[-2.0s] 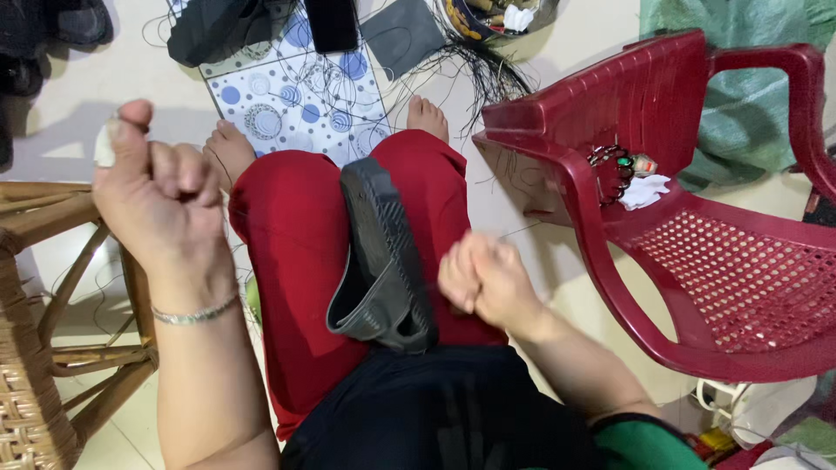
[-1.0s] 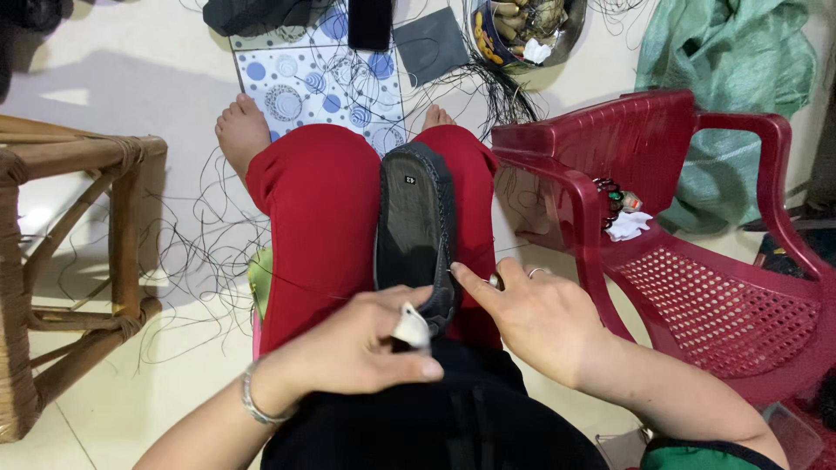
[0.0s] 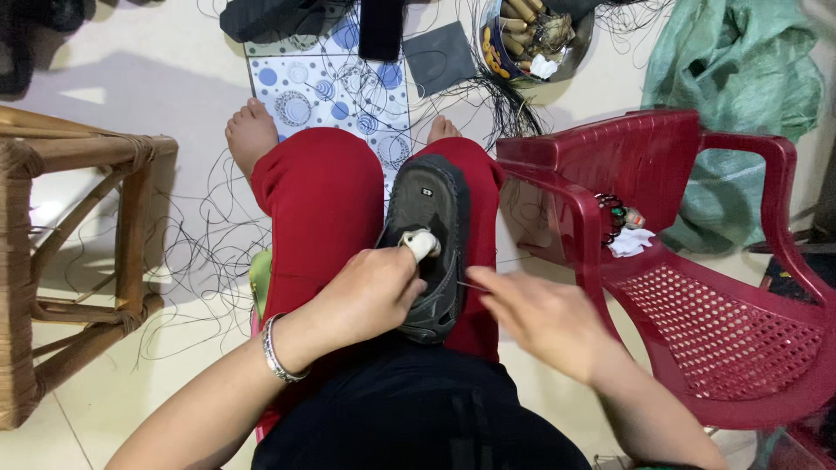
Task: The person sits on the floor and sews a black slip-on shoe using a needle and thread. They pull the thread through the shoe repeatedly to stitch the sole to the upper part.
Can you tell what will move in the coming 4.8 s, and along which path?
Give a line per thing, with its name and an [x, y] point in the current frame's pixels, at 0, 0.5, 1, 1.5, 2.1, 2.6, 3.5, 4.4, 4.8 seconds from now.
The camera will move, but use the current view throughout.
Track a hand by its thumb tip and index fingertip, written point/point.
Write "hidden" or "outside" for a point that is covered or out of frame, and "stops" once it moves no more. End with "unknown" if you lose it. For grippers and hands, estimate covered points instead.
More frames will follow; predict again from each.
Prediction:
wooden-handled sewing awl: [475, 287] [502, 309] [680, 240] [498, 293] [525, 264] [547, 284] [537, 299] stops
black sewing thread: [418, 288] [460, 286] [485, 270] [382, 248] hidden hidden hidden hidden hidden
left hand: [418, 284]/[403, 287] [401, 255]/[403, 240] [303, 249]/[288, 226] [267, 191]/[300, 235] [189, 132]/[205, 158] outside outside outside outside
right hand: [493, 296]/[484, 271] [475, 300]/[482, 292] [710, 204]/[704, 207] [475, 297]/[471, 281] [531, 225]/[527, 245] [551, 230]/[543, 220] [531, 245]/[524, 234] stops

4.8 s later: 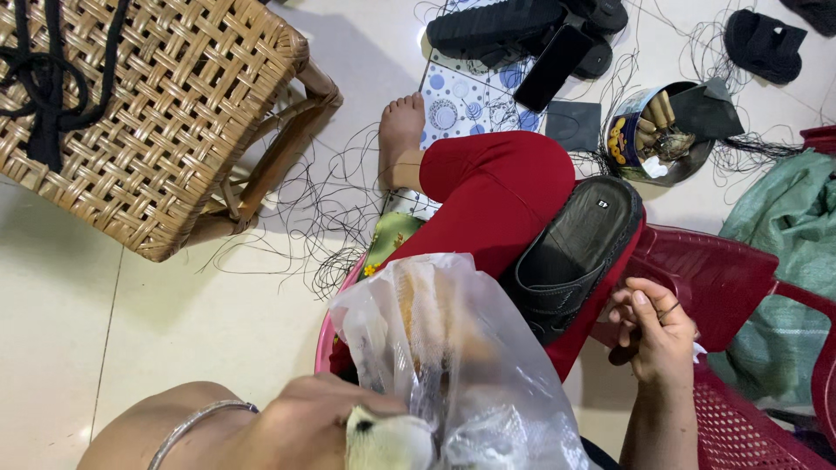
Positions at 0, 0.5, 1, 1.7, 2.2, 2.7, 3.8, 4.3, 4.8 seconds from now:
drink cup with straw in clear plastic bag: [457, 385] [453, 378] [449, 373] [444, 369] [440, 368] [435, 367] [35, 49] [25, 38] [29, 37]
left hand: [382, 468]/[403, 427] [431, 440]/[381, 425] [424, 430]/[385, 411] [418, 431]/[364, 419] [414, 430]/[359, 419] [392, 398]/[352, 393] outside outside outside

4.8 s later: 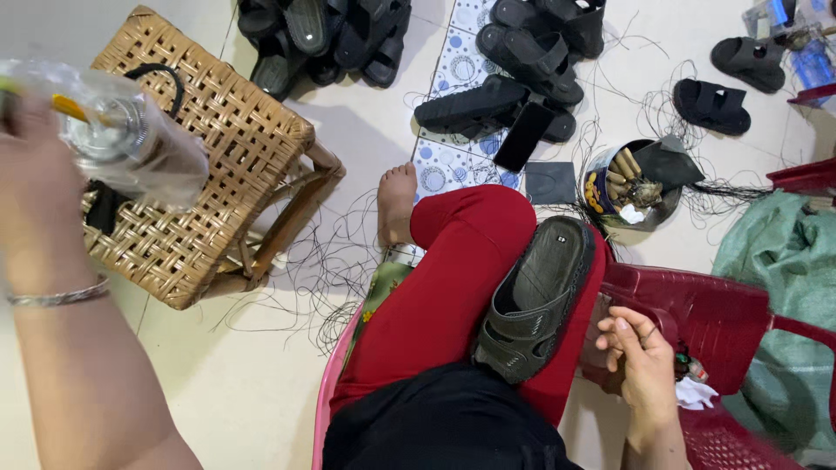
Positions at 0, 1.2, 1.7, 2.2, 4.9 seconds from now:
left hand: [28, 92]/[32, 104] [51, 107]/[35, 136] [48, 110]/[51, 131] [121, 123]/[76, 108] unknown

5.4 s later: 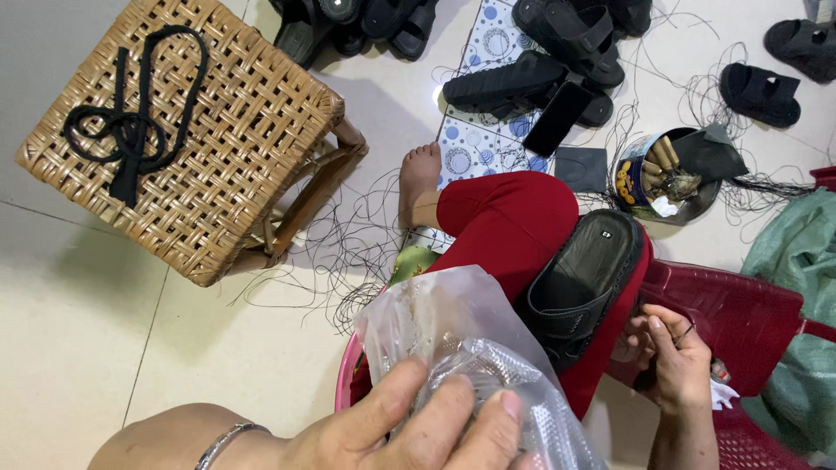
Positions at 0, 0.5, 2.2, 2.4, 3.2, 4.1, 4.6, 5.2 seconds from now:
wooden-handled sewing awl: [645, 376] [644, 376] [644, 377] [644, 378] [644, 379] [637, 356] [641, 335] [625, 342]
drink cup with straw in clear plastic bag: [470, 372] [469, 368] [468, 372] [467, 373] [163, 83] [209, 133] hidden hidden
left hand: [507, 442]/[536, 436] [507, 430]/[532, 436] [510, 431]/[519, 417] [509, 428]/[520, 417] [193, 104]/[85, 45] unknown
right hand: [653, 319]/[648, 309] [651, 320]/[647, 309] [650, 320]/[643, 310] [650, 320]/[644, 311] [652, 324]/[647, 314] [662, 336]/[663, 313] [627, 343]/[614, 316] [611, 353]/[599, 320]

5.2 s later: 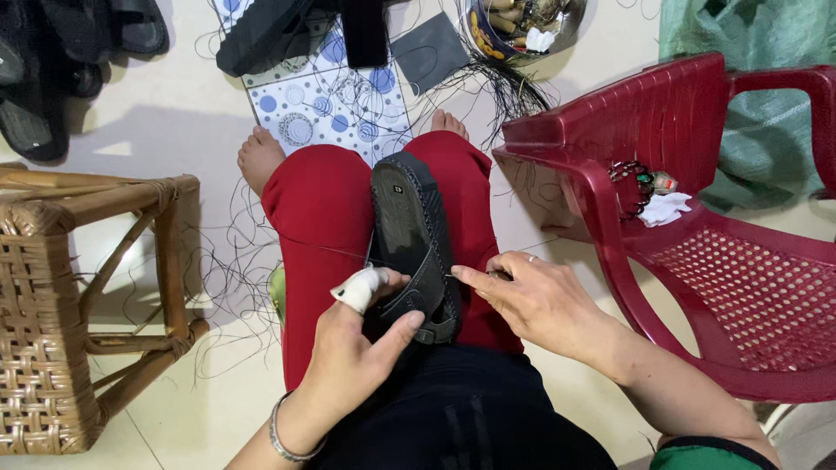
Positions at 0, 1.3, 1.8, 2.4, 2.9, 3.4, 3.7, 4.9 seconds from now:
wooden-handled sewing awl: [494, 275] [470, 268] [472, 268] [467, 278] [526, 284] [533, 301] [520, 293] [525, 277]
black sewing thread: [329, 249] [329, 249] [419, 271] [444, 278] [466, 284] [464, 297] [464, 287] hidden
left hand: [419, 318]/[396, 279] [448, 427]/[443, 367] [388, 266]/[377, 275] [415, 298]/[413, 296] [359, 230]/[370, 217] [447, 299]/[410, 281] [446, 295]/[402, 299] [345, 184]/[376, 174]
right hand: [486, 292]/[457, 269] [486, 281]/[474, 271] [467, 283]/[461, 248] [469, 285]/[456, 250] [501, 291]/[489, 286] [495, 304]/[493, 315] [470, 304]/[480, 282] [527, 256]/[513, 228]

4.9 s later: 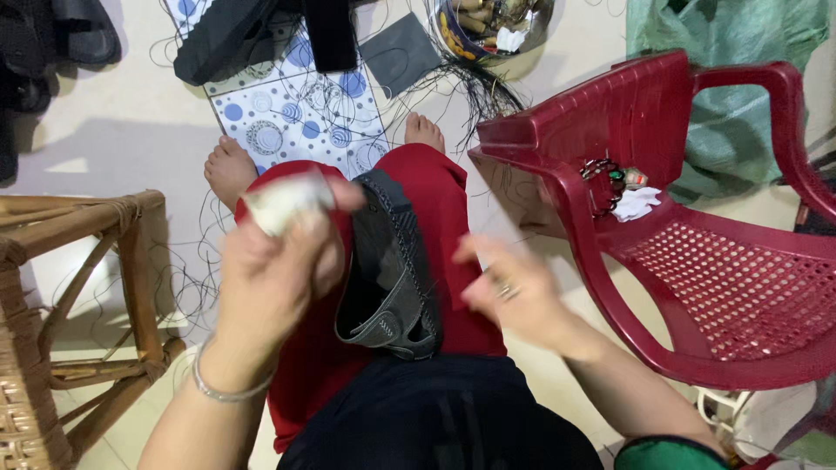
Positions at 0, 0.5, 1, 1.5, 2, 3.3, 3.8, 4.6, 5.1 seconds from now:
wooden-handled sewing awl: [503, 287] [485, 282] [480, 289] [461, 299] [439, 290] [485, 309] [494, 310] [512, 312] [571, 235]
black sewing thread: hidden [294, 242] [286, 260] [321, 308] [401, 291] [434, 288] [490, 262] [304, 256] [320, 258]
left hand: [313, 217]/[345, 202] [96, 112]/[135, 122] [379, 327]/[355, 339] [414, 405]/[385, 391] [364, 351]/[374, 341] [381, 295]/[378, 288] [238, 253]/[241, 234] [8, 130]/[46, 135] [70, 186]/[76, 192]
right hand: [505, 266]/[490, 239] [486, 220]/[483, 254] [482, 309]/[441, 287] [478, 317]/[437, 291] [436, 301]/[432, 278] [460, 297]/[459, 273] [659, 191]/[661, 189] [479, 314]/[462, 330] [551, 232]/[556, 191]

